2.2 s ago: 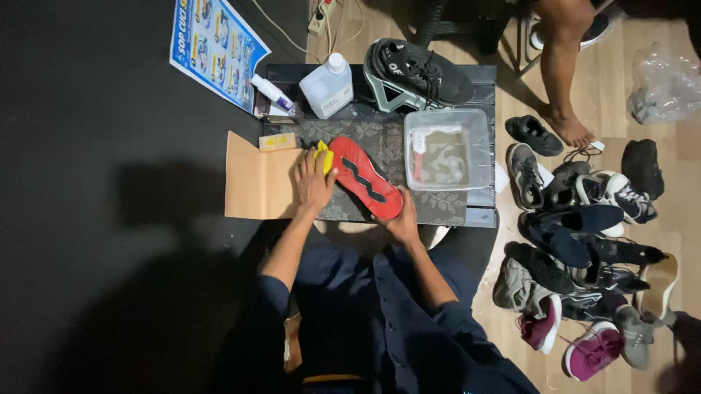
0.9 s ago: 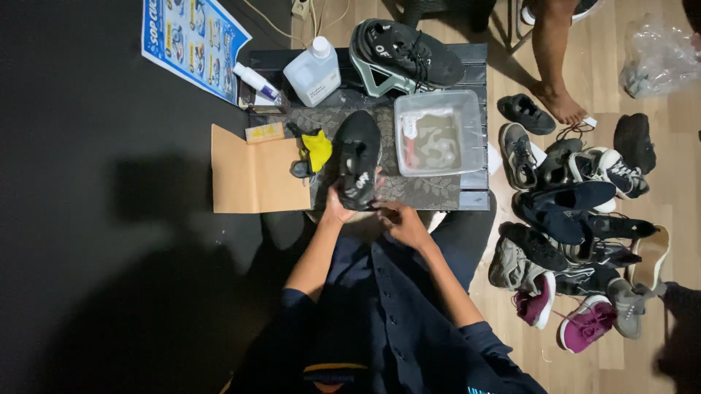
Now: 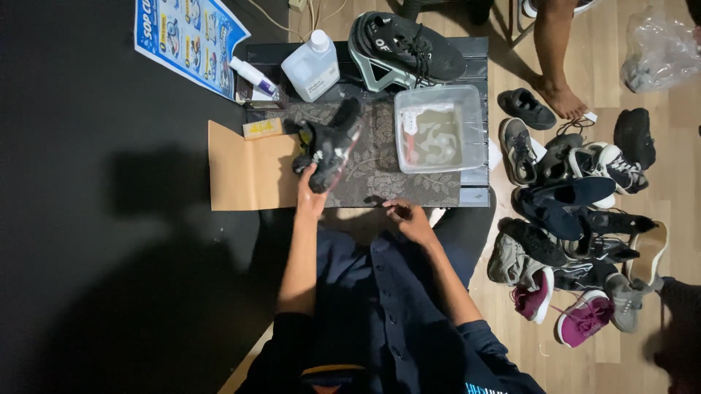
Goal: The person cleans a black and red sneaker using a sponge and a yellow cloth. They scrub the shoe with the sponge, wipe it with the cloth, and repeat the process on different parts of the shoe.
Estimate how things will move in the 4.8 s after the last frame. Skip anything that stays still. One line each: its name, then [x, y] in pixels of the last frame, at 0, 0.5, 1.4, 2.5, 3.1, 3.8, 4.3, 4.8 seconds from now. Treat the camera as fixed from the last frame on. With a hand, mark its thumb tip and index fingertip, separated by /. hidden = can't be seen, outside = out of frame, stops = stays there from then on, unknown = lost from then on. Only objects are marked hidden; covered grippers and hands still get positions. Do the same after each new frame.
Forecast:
black sneaker with red sole: [333, 147] [349, 143] [365, 153] [366, 145] [356, 150] [364, 168] [349, 168] [359, 156]
pink handled brush: [410, 144] [410, 144] [408, 137] [436, 130] [435, 140] [423, 154] [449, 137] [442, 144]
left hand: [312, 167]/[317, 163] [321, 172]/[335, 168] [355, 181]/[359, 171] [357, 166]/[356, 161] [347, 140]/[343, 135] [357, 163]/[350, 160] [347, 183]/[337, 170] [360, 183]/[357, 174]
right hand: [388, 214]/[385, 206] [389, 213]/[385, 206] [408, 141]/[413, 144] [439, 141]/[444, 123] [438, 151]/[444, 131] [427, 157]/[430, 145] [452, 159]/[450, 142] [444, 157]/[448, 136]

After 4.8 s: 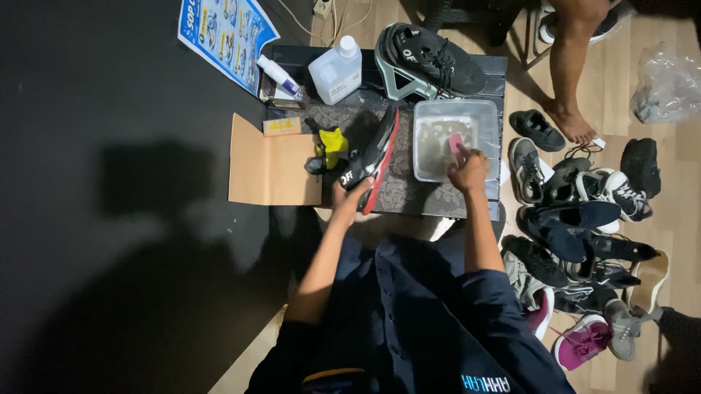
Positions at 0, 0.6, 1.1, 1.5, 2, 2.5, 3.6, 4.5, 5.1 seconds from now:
black sneaker with red sole: [373, 156] [396, 143] [421, 146] [422, 143] [406, 126] [400, 135] [356, 145] [396, 130] [414, 128]
wooden block scrub brush: [282, 126] [282, 126] [286, 122] [288, 125] [391, 162] [402, 174] [461, 130] [445, 141] [463, 126]
left hand: [373, 182]/[370, 174] [376, 186]/[375, 167] [291, 133]/[286, 114] [294, 139]/[280, 123] [393, 174]/[380, 159] [364, 179]/[360, 163] [352, 160]/[368, 159] [373, 155]/[392, 157] [400, 145]/[415, 144]
right hand: [455, 166]/[459, 145] [374, 183]/[413, 142] [409, 178]/[429, 150] [417, 179]/[450, 140] [408, 167]/[408, 153] [408, 169]/[398, 159] [446, 128]/[466, 119] [437, 152]/[455, 139] [455, 145]/[463, 106]

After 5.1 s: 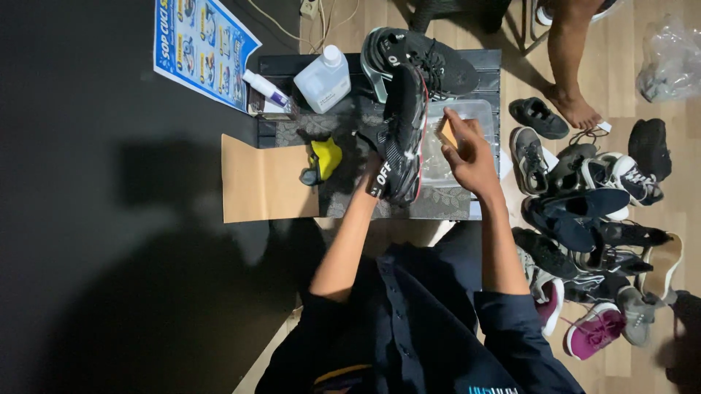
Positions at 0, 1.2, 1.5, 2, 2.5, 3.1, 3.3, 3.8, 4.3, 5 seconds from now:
black sneaker with red sole: [402, 134] [394, 121] [397, 111] [414, 150] [395, 108] [416, 121] [419, 145] [393, 158] [367, 167] [368, 157]
wooden block scrub brush: [448, 132] [418, 160] [420, 165] [447, 95] [419, 142] [445, 123] [451, 106] [401, 152] [393, 181] [381, 181]
left hand: [388, 153]/[403, 150] [400, 143]/[402, 133] [402, 130]/[408, 124] [400, 160]/[408, 152] [402, 128]/[397, 116] [410, 140]/[416, 132] [404, 150]/[418, 147] [399, 159]/[410, 157] [371, 161]/[381, 161] [352, 148]/[353, 150]
right hand: [443, 150]/[447, 110] [411, 182]/[417, 144] [417, 186]/[418, 145] [437, 110]/[452, 76] [419, 164]/[423, 122] [438, 126]/[457, 95] [445, 107]/[459, 75] [401, 170]/[402, 135] [386, 191]/[382, 166] [374, 192]/[377, 161]

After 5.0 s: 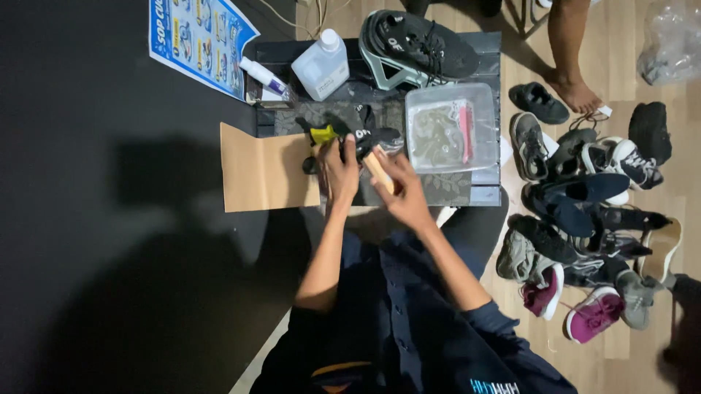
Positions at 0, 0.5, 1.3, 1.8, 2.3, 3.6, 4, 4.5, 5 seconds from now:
black sneaker with red sole: [366, 147] [350, 152] [345, 166] [349, 158] [357, 150] [342, 170] [336, 165] [345, 160] [340, 155]
wooden block scrub brush: [379, 171] [374, 155] [379, 133] [361, 171] [366, 168] [373, 165] [352, 177] [390, 154] [360, 159]
left hand: [349, 138]/[350, 140] [331, 152]/[329, 148] [321, 158]/[342, 156] [317, 164]/[313, 156] [339, 164]/[336, 161] [323, 165]/[317, 170] [320, 164]/[319, 167] [313, 160]/[314, 164] [326, 140]/[324, 142]
right hand: [372, 181]/[375, 150] [369, 165]/[366, 142] [378, 147]/[374, 124] [355, 186]/[351, 157] [363, 179]/[361, 147] [368, 170]/[374, 161] [345, 187]/[347, 165] [384, 163]/[389, 149] [361, 176]/[359, 142]

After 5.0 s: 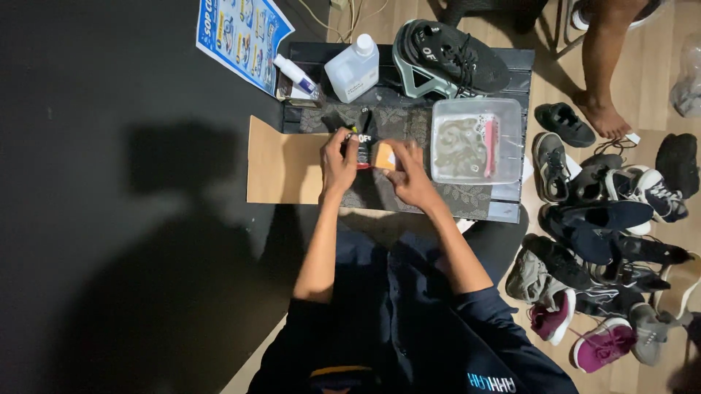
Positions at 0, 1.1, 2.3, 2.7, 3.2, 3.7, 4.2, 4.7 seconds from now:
black sneaker with red sole: [365, 151] [368, 145] [356, 143] [358, 140] [357, 138] [354, 143] [355, 134] [373, 142]
wooden block scrub brush: [384, 156] [398, 148] [395, 125] [385, 133] [378, 137] [398, 126] [368, 136] [409, 129]
left hand: [353, 134]/[351, 137] [348, 138]/[351, 139] [326, 142]/[331, 149] [336, 135]/[341, 141] [342, 130]/[347, 135] [316, 137]/[318, 136] [344, 129]/[350, 125] [344, 128]/[347, 122]
right hand: [383, 174]/[385, 140] [390, 152]/[391, 133] [388, 130]/[390, 114] [377, 136]/[378, 116] [369, 142]/[368, 119] [391, 121]/[394, 108] [360, 144]/[361, 120] [402, 123]/[404, 110]

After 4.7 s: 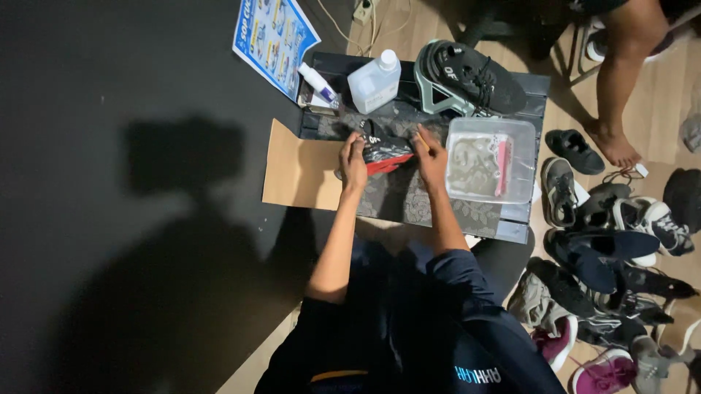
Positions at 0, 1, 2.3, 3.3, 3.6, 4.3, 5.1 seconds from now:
black sneaker with red sole: [386, 152] [370, 165] [372, 169] [376, 168] [374, 164] [370, 157] [378, 153]
wooden block scrub brush: [422, 142] [408, 156] [413, 158] [419, 160] [397, 165] [409, 155] [415, 142]
left hand: [358, 137]/[361, 131] [341, 154]/[343, 155] [341, 164]/[340, 173] [344, 163]/[341, 174] [354, 154]/[354, 154] [346, 143]/[346, 150] [373, 143]/[366, 132]
right hand: [415, 136]/[418, 124] [401, 152]/[405, 139] [404, 157]/[415, 145] [410, 159]/[425, 159] [388, 169]/[401, 161] [399, 154]/[410, 144] [403, 151]/[418, 119]

